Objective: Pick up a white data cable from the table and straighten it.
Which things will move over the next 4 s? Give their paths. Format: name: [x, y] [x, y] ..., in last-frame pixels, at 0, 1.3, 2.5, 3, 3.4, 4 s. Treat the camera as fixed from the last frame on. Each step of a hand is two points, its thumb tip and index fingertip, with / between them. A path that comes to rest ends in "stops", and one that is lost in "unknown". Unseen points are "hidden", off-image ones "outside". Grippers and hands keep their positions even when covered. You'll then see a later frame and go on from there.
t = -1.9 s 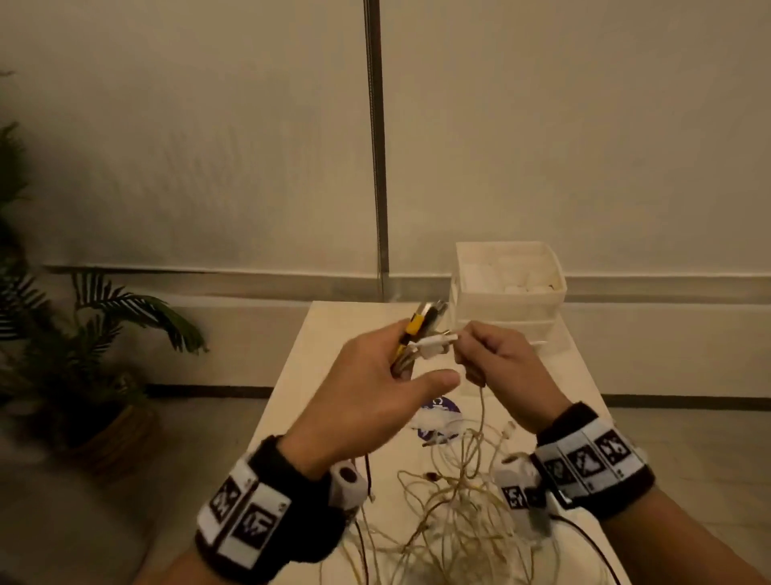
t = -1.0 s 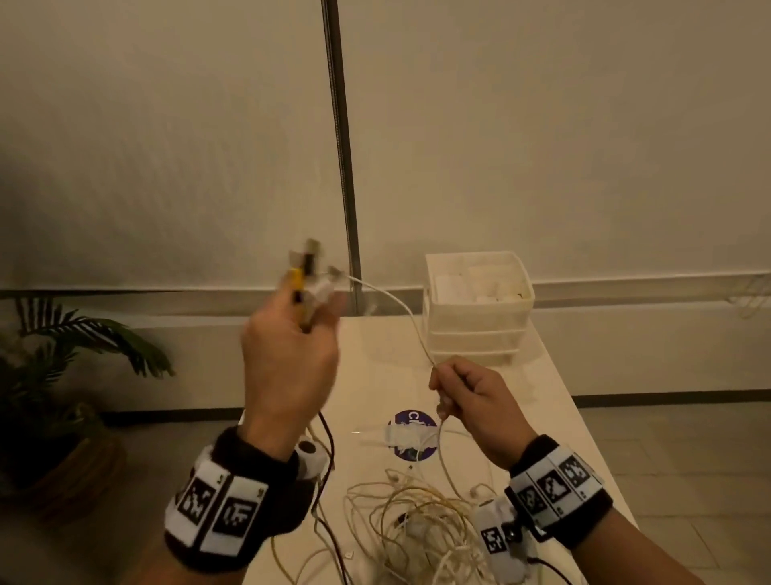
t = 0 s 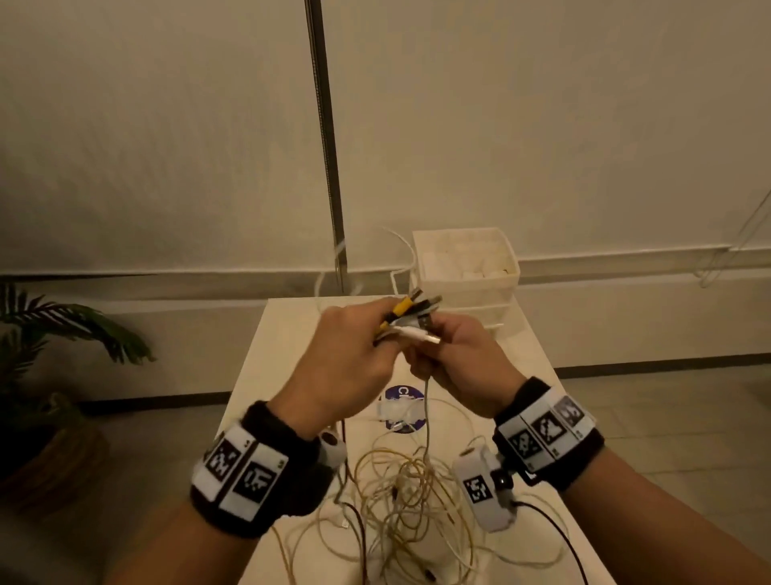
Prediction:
bundle of USB cables: [400, 322] [375, 295] hidden hidden hidden outside
white data cable: [426, 392] [416, 336] hidden hidden hidden outside
left hand: [407, 326]/[423, 312] [389, 302]/[391, 289] unknown
right hand: [409, 335]/[394, 337] [420, 356]/[397, 338] unknown

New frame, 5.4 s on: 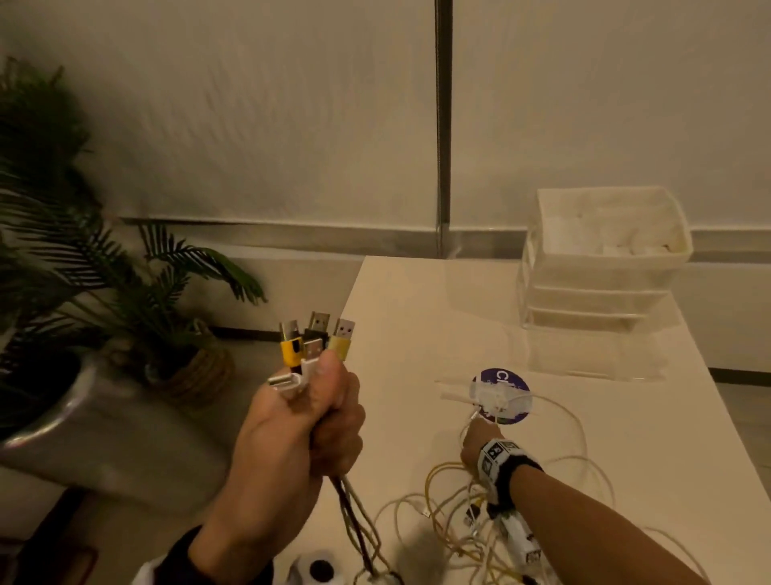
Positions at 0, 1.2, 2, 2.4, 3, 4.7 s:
bundle of USB cables: [308, 362] [522, 264] [537, 316] [421, 186] [572, 318] hidden
white data cable: [479, 416] [567, 312] [597, 483] [545, 306] [629, 460] hidden
left hand: [343, 367]/[323, 415] [596, 259]/[584, 307] [594, 347]/[578, 369] [450, 185]/[468, 216] [578, 331]/[594, 373] unknown
right hand: [463, 439]/[473, 432] [565, 323]/[544, 358] [599, 354]/[595, 402] [588, 401]/[576, 438] [597, 341]/[567, 370] unknown

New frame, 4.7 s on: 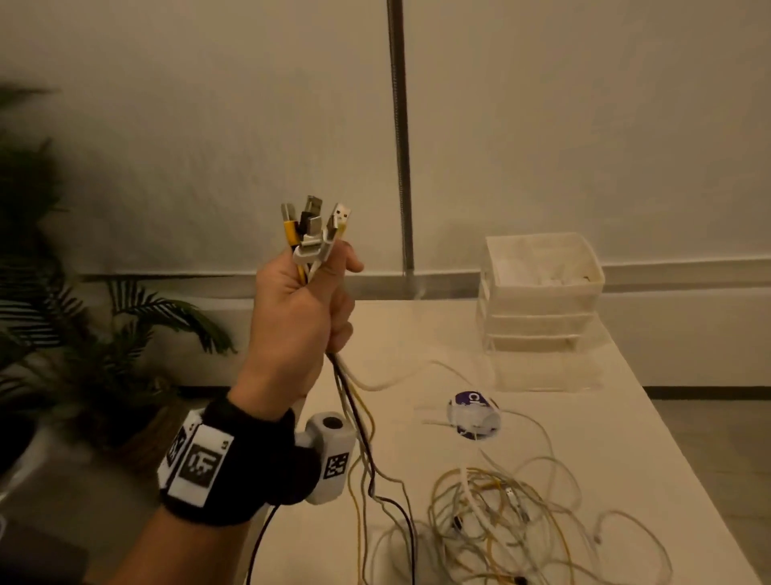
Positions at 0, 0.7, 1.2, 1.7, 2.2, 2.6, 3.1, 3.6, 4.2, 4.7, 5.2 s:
bundle of USB cables: hidden hidden [238, 493] [218, 458] [217, 425] [308, 382] [502, 332] [508, 337] [528, 379] [357, 258] [509, 330]
white data cable: hidden [368, 575] [368, 575] [368, 575] [331, 563] [411, 503] outside outside outside [653, 364] outside

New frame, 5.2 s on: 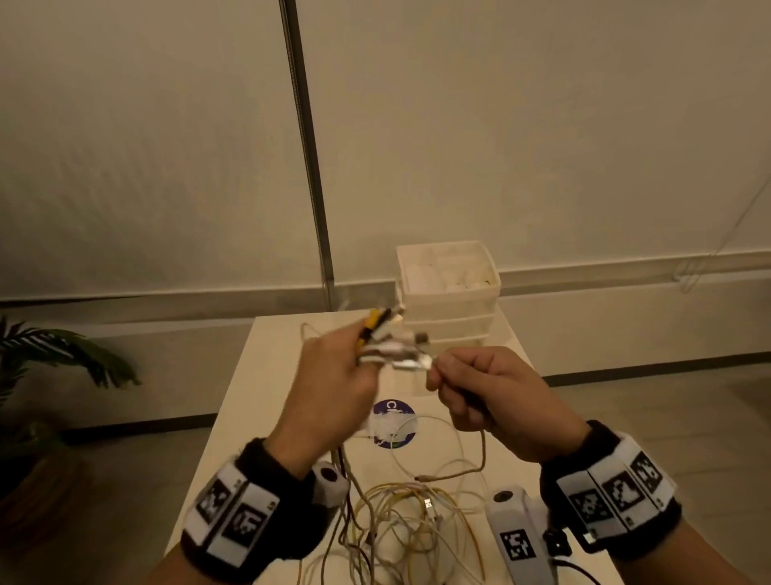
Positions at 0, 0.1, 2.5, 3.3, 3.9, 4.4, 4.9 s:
bundle of USB cables: [379, 341] [307, 296] hidden [38, 527] [154, 483] [196, 434] [338, 348]
white data cable: [483, 446] [413, 334] hidden hidden hidden hidden hidden
white data cable: hidden hidden outside outside outside [426, 517] [382, 421]
left hand: [379, 345]/[410, 343] [318, 307]/[338, 310] unknown
right hand: [439, 359]/[439, 391] [461, 359]/[453, 390] unknown

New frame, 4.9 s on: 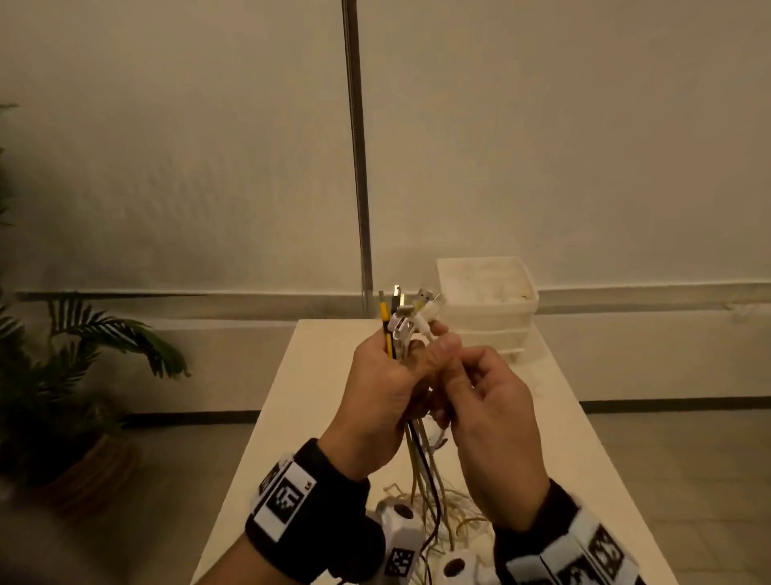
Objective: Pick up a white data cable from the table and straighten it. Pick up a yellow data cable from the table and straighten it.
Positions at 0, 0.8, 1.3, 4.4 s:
bundle of USB cables: [402, 332] [299, 278] [419, 361] hidden
white data cable: [436, 398] [402, 412] [472, 424] hidden
left hand: [460, 344]/[450, 340] [309, 263]/[313, 313] [440, 377]/[457, 372] unknown
right hand: [450, 355]/[432, 364] [454, 431]/[466, 459] [455, 357]/[452, 387] unknown

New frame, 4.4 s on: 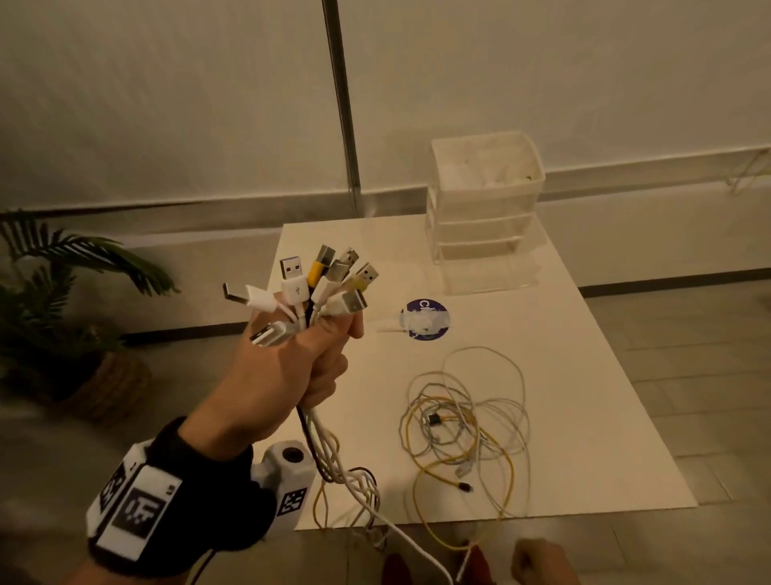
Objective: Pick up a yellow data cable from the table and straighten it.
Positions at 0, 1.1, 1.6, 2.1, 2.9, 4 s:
bundle of USB cables: hidden [278, 292] [265, 288] [299, 239] [346, 202] [396, 230]
white data cable: hidden [392, 457] [380, 446] [383, 422] hidden hidden
yellow data cable: [458, 452] [458, 452] [413, 411] [441, 354] [441, 272] [451, 286]

